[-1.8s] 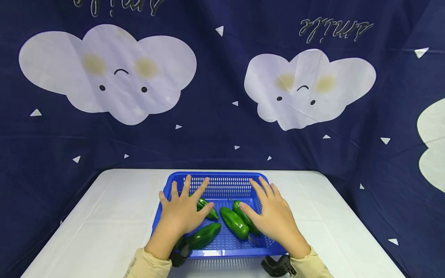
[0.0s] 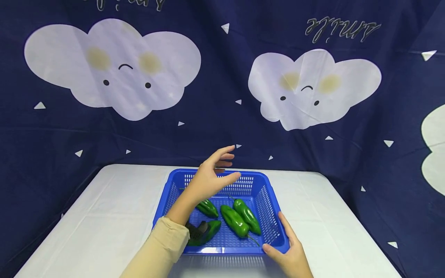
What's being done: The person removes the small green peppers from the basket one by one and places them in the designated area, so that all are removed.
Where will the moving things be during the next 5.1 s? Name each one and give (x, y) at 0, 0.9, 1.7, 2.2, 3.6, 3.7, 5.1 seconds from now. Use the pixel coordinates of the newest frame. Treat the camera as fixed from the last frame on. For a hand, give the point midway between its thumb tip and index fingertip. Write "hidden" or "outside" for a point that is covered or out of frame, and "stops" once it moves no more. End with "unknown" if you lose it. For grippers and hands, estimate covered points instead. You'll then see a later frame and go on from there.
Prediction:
small green pepper: (235, 221) (235, 221) (235, 221) (235, 224) (231, 222) (231, 222) (224, 218)
left hand: (238, 162) (242, 195) (245, 207) (241, 208) (235, 204) (235, 204) (233, 213)

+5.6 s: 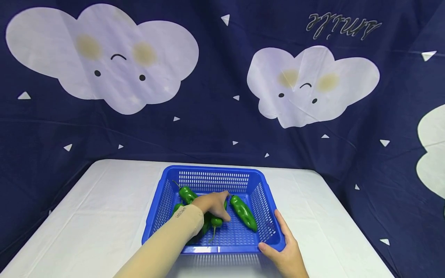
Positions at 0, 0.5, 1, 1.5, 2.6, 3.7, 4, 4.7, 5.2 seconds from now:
small green pepper: (219, 214) (218, 211) (219, 208) (219, 208) (220, 208) (220, 208) (221, 205) (224, 199) (222, 198)
left hand: (230, 210) (231, 209) (230, 207) (231, 206) (231, 208) (231, 209) (233, 206) (235, 198) (235, 197)

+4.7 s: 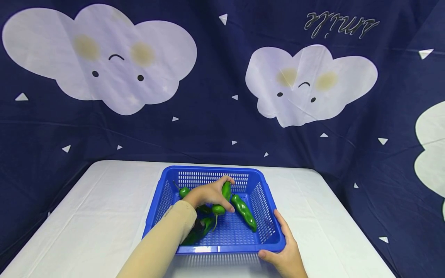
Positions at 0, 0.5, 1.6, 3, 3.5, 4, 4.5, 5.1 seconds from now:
small green pepper: (223, 198) (222, 197) (181, 187) (118, 202) (117, 210) (120, 215) (123, 220) (124, 223)
left hand: (235, 198) (234, 196) (195, 182) (134, 192) (132, 200) (134, 207) (137, 210) (140, 211)

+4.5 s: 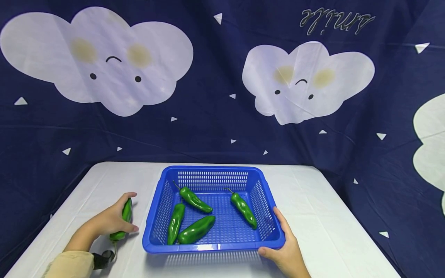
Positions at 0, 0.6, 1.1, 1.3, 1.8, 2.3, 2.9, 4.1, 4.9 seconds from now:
left hand: (138, 210) (141, 211) (142, 211) (141, 212) (135, 214) (134, 212) (129, 195) (205, 185) (200, 204)

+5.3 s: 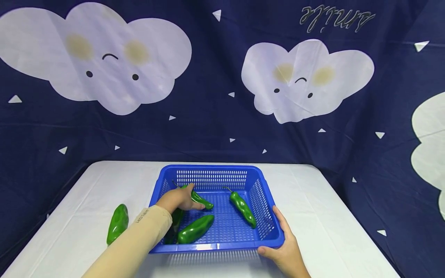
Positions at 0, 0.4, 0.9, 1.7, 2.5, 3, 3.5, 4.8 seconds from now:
small green pepper: (197, 198) (202, 197) (213, 196) (219, 198) (220, 206) (222, 206) (222, 208) (220, 209)
left hand: (198, 197) (203, 193) (216, 193) (223, 194) (226, 199) (228, 200) (227, 209) (227, 207)

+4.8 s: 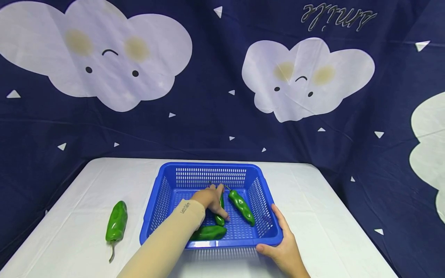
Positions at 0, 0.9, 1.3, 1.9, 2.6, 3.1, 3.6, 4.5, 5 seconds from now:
small green pepper: (220, 207) (220, 207) (220, 207) (220, 207) (221, 207) (221, 206) (221, 207) (222, 204) (222, 196)
left hand: (226, 205) (228, 206) (228, 206) (228, 206) (228, 206) (227, 207) (228, 207) (229, 203) (230, 194)

